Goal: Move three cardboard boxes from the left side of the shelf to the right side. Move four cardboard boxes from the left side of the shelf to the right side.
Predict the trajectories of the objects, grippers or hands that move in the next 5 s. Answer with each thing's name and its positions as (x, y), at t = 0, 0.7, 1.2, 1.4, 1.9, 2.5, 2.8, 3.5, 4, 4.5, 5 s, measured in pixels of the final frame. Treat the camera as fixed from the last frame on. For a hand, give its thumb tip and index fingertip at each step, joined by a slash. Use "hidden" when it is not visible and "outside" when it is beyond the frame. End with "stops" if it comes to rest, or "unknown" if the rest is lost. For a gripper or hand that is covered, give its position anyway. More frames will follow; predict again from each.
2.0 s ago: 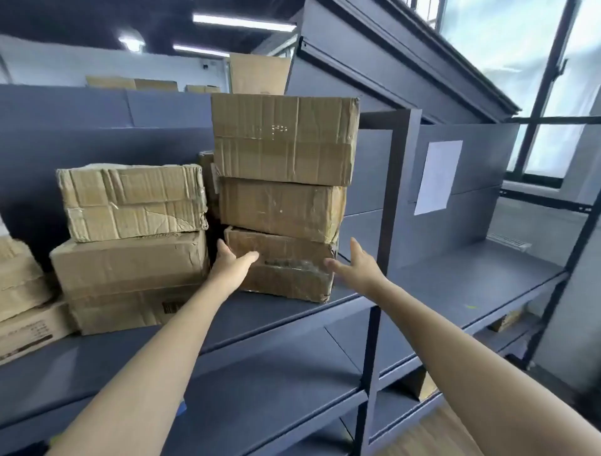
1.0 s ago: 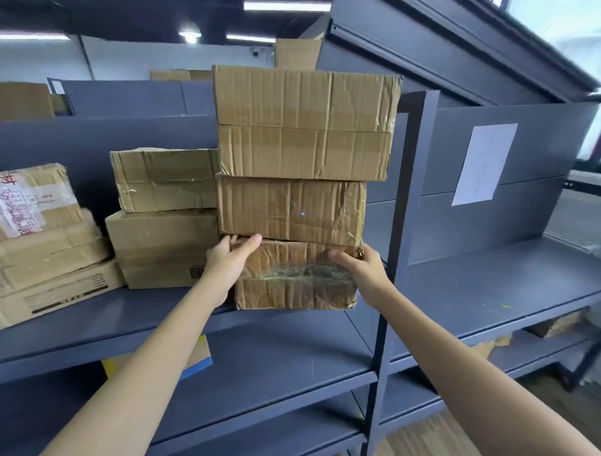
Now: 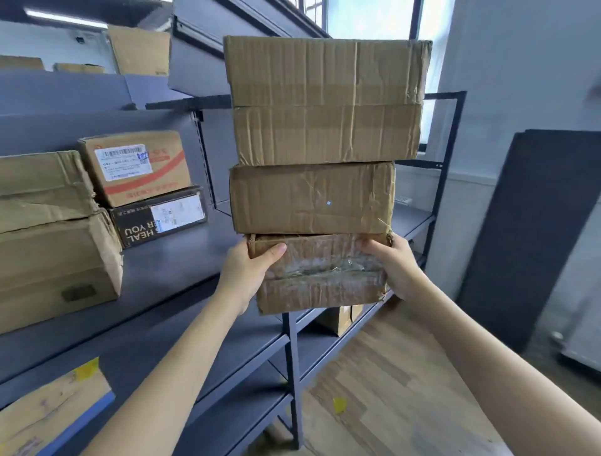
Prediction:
large tan cardboard box: (326, 102) (403, 149) (365, 157) (357, 167) (359, 195) (369, 189) (369, 189) (369, 189) hidden hidden hidden
brown cardboard box with yellow-taped end: (313, 198) (400, 210) (364, 196) (359, 199) (357, 206) (376, 195) (376, 195) (376, 195) hidden hidden hidden
worn brown box with clear tape: (319, 273) (415, 256) (375, 221) (370, 219) (375, 217) (398, 195) (400, 194) (407, 194) hidden hidden hidden
left hand: (284, 242)/(277, 237) (382, 238)/(375, 234) (352, 219)/(349, 216) (348, 221)/(345, 216) (356, 221)/(343, 218) (375, 213)/(363, 209) (371, 215)/(365, 207) (346, 216)/(334, 209) (325, 247)/(303, 232) (275, 305)/(231, 300) (62, 274)/outside
right hand: (356, 246)/(354, 237) (437, 241)/(432, 237) (388, 215)/(389, 212) (380, 216)/(382, 214) (383, 209)/(385, 209) (400, 193)/(397, 195) (397, 204)/(391, 209) (358, 209)/(352, 204) (346, 229)/(315, 231) (262, 266)/(233, 233) (134, 208)/(122, 187)

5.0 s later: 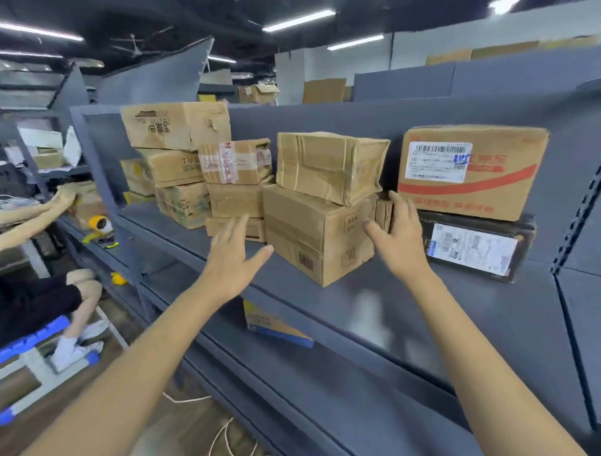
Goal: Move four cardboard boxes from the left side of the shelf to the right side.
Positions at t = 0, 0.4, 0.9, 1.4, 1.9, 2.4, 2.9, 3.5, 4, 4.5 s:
creased light cardboard box: (331, 166) (331, 166) (306, 167) (300, 169) stops
large cardboard box with barcode: (319, 233) (319, 233) (295, 241) (294, 234) stops
cardboard box with red stripe and green print: (470, 172) (470, 172) (470, 172) (470, 172) (467, 173) (526, 2) (325, 114) (318, 108) stops
black printed box: (474, 246) (474, 246) (474, 246) (474, 246) (474, 246) (474, 246) (474, 246) (474, 246) (458, 235) (445, 243)
left hand: (269, 243)/(245, 210) (285, 175)/(269, 165) (291, 193)/(275, 172) (292, 203)/(274, 168) (437, 174)/(397, 147) outside (285, 129)/(278, 105) (411, 223)/(423, 199) (427, 228)/(396, 199) (428, 225)/(387, 212)
right hand: (364, 218)/(390, 190) (317, 199)/(341, 176) (308, 213)/(333, 180) (420, 196)/(466, 179) (512, 165)/(548, 164) outside/(589, 9) (347, 125)/(381, 87) (484, 192)/(524, 177) (495, 231)/(513, 236) (481, 231)/(516, 238)

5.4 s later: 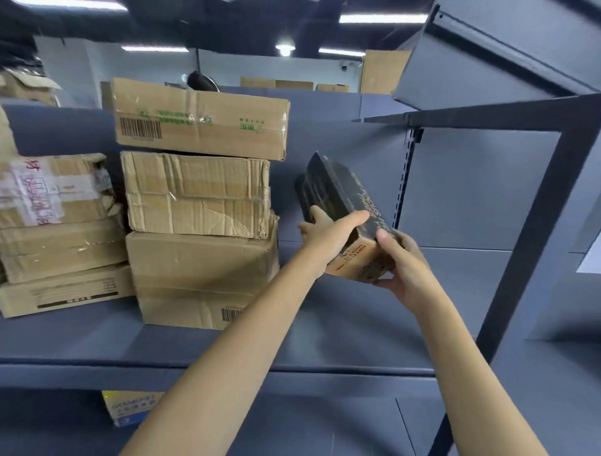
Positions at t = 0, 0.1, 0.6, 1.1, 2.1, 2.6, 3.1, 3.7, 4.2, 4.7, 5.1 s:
creased light cardboard box: (197, 195) (197, 195) (197, 195) (197, 195) (186, 179) (218, 223) outside outside outside outside outside
large cardboard box with barcode: (202, 277) (202, 277) (202, 277) (202, 277) (173, 292) (189, 413) outside outside outside outside (587, 402)
cardboard box with red stripe and green print: (201, 120) (201, 120) (201, 120) (201, 120) (215, 76) (276, 29) outside outside outside outside (589, 307)
black printed box: (346, 216) (357, 192) (327, 293) (311, 294) (296, 329) outside hidden hidden outside outside outside
left hand: (368, 209)/(316, 207) (379, 191)/(321, 182) (321, 282)/(311, 311) (141, 268)/(113, 253) (116, 248)/(142, 250) unknown
right hand: (371, 227)/(377, 230) (382, 222)/(397, 204) (332, 306)/(350, 270) (328, 268)/(318, 274) (324, 297)/(312, 288) outside unknown

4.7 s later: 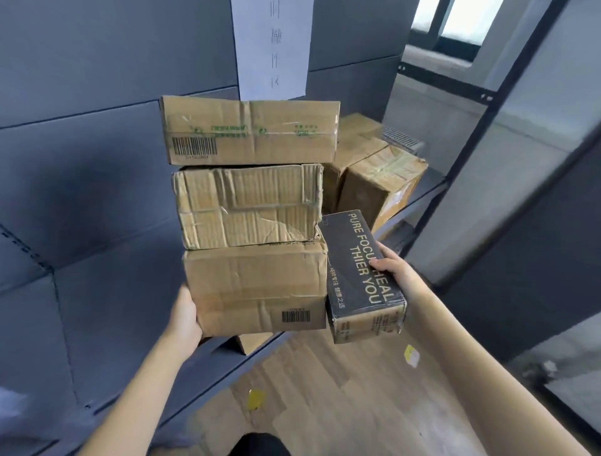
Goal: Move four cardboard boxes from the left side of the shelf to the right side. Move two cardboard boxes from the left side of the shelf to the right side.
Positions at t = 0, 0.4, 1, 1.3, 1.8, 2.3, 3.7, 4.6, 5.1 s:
creased light cardboard box: (249, 206) (250, 181) (249, 191) stops
large cardboard box with barcode: (255, 289) (250, 243) (230, 255) (235, 244) (223, 260) stops
cardboard box with red stripe and green print: (251, 131) (247, 150) (245, 163) stops
black printed box: (362, 275) (329, 230) (309, 215) (315, 217) stops
left hand: (194, 274)/(213, 275) (192, 224)/(214, 236) (209, 242)/(191, 214) (204, 216)/(174, 194) (153, 288)/(85, 271) unknown
right hand: (366, 264)/(358, 242) (333, 215)/(329, 213) (315, 207)/(311, 189) (309, 193)/(301, 178) (205, 241)/(171, 208) outside unknown

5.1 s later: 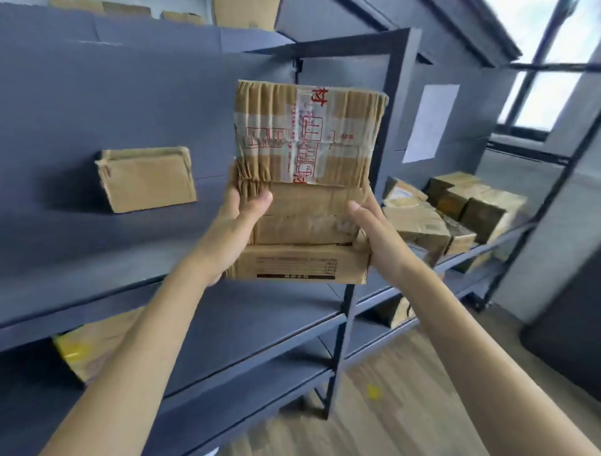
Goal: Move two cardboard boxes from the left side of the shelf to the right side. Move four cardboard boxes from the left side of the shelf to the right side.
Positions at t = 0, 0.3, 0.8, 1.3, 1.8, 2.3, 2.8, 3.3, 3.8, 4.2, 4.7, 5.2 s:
small box with red and white tape: (308, 134) (467, 186) (502, 188) (390, 157) (340, 169) (339, 216) (339, 216) (339, 216) (339, 216) (339, 216) hidden hidden
small tan box with clear tape: (302, 214) (453, 257) (487, 233) (397, 191) (355, 193) (358, 238) (358, 238) (358, 238) (358, 238) (358, 238) hidden hidden
flat cardboard box with black print: (299, 264) (444, 305) (481, 259) (407, 209) (372, 210) (376, 259) (376, 258) (375, 257) (403, 254) (412, 262) hidden hidden
left hand: (268, 187)/(244, 171) (450, 231)/(411, 206) (482, 204)/(457, 192) (400, 166)/(380, 165) (355, 180)/(341, 187) (357, 216)/(340, 210) (371, 253)/(351, 241) (381, 273)/(368, 258) (389, 279)/(381, 261) (358, 336)/(328, 308) (145, 430)/(74, 396) outside
right hand: (346, 203)/(348, 175) (510, 258)/(503, 223) (524, 222)/(529, 207) (424, 182)/(416, 178) (384, 188)/(374, 191) (383, 204)/(381, 198) (385, 222)/(374, 208) (398, 255)/(388, 246) (403, 278)/(392, 253) (375, 311)/(355, 281) (220, 311)/(199, 262) outside

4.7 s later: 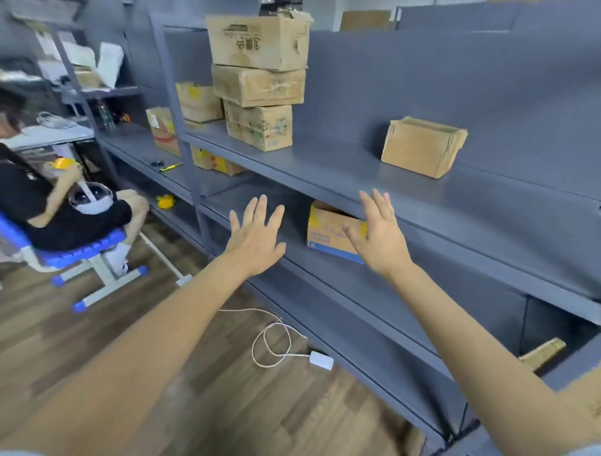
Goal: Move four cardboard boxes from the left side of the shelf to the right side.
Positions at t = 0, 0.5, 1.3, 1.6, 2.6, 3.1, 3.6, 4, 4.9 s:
small plain cardboard box: (423, 147) (423, 147) (423, 147) (423, 147) (423, 147) (423, 147) (414, 127) (391, 23) outside
left hand: (282, 237)/(278, 201) (217, 168)/(207, 142) (203, 62)/(198, 63) (223, 70)/(217, 65) (273, 113)/(270, 100) (375, 150)/(380, 126) (372, 125)/(377, 112) (337, 32)/(341, 15) (235, 2)/outside
right hand: (347, 221)/(362, 189) (270, 156)/(285, 134) (284, 76)/(306, 67) (267, 72)/(291, 63) (398, 150)/(427, 136) (422, 159)/(465, 150) (408, 131)/(429, 124) (376, 34)/(405, 6) outside

